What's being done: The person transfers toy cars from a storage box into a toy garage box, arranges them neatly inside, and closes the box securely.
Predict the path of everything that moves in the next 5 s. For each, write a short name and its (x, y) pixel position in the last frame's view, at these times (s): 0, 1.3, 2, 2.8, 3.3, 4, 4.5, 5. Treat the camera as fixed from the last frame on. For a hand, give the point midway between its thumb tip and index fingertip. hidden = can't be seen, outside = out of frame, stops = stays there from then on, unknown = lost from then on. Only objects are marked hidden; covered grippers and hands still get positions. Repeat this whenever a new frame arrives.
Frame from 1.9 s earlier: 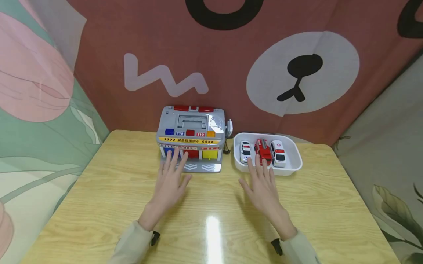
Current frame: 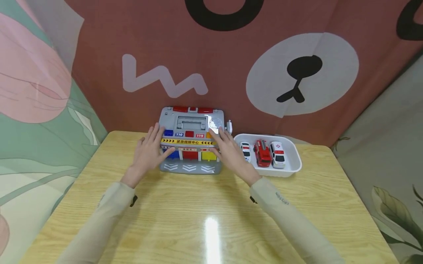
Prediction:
right hand: (210, 139) (211, 140) (217, 138) (268, 140) (286, 149) (279, 153) (282, 152) (283, 152)

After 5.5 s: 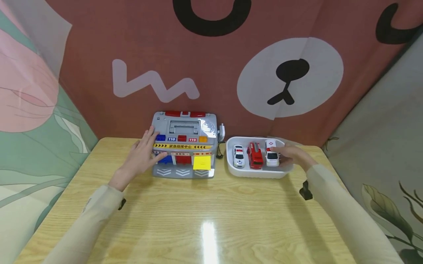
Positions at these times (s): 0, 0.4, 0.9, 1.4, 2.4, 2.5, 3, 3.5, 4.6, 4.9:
white toy ambulance: (272, 153) (274, 154) (273, 154) (249, 170) (210, 181) (207, 180) (200, 175) (200, 173) hidden hidden
right hand: (277, 150) (277, 156) (280, 157) (258, 175) (219, 186) (216, 185) (208, 177) (207, 176) (207, 175) (210, 169)

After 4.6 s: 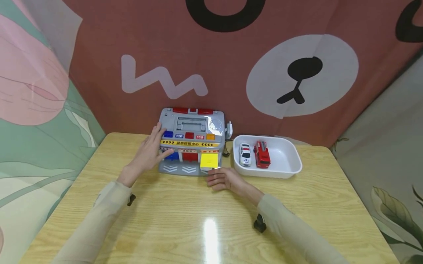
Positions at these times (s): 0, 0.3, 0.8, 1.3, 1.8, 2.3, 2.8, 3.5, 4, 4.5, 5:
right hand: (213, 173) (217, 167) (221, 158) (223, 157) (225, 158) (226, 155) (214, 148) (203, 145) (207, 144) (206, 144) (210, 141)

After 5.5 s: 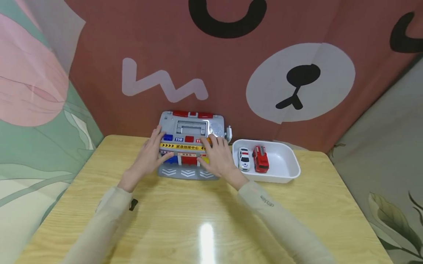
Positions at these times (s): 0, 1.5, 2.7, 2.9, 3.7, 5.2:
right hand: (201, 147) (189, 143) (190, 143) (190, 143) (217, 143) (272, 151)

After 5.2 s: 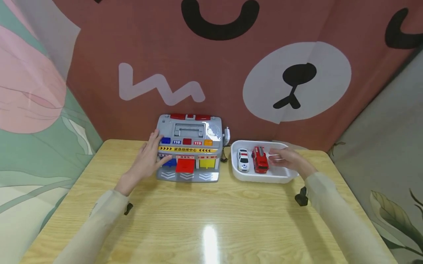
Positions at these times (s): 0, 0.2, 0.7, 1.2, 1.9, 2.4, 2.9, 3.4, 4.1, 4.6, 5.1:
red toy fire truck: (260, 160) (260, 160) (260, 160) (262, 158) (260, 153) (257, 151) (253, 157) (241, 168) (222, 189) (208, 190) (197, 188)
right hand: (271, 152) (270, 158) (267, 163) (268, 160) (267, 153) (262, 151) (258, 158) (246, 173) (227, 191) (212, 193) (201, 191)

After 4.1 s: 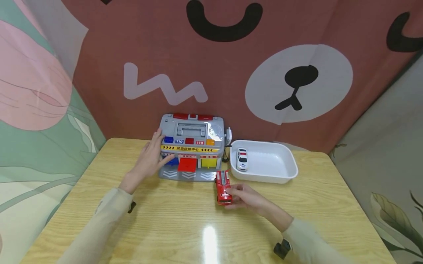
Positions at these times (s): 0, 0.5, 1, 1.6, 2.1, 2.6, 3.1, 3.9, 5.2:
red toy fire truck: (223, 188) (209, 189) (199, 187) (189, 182) (188, 181) (187, 179) (188, 176) hidden hidden
right hand: (228, 190) (213, 192) (203, 190) (190, 185) (191, 178) (192, 181) (193, 179) (198, 170) (200, 159)

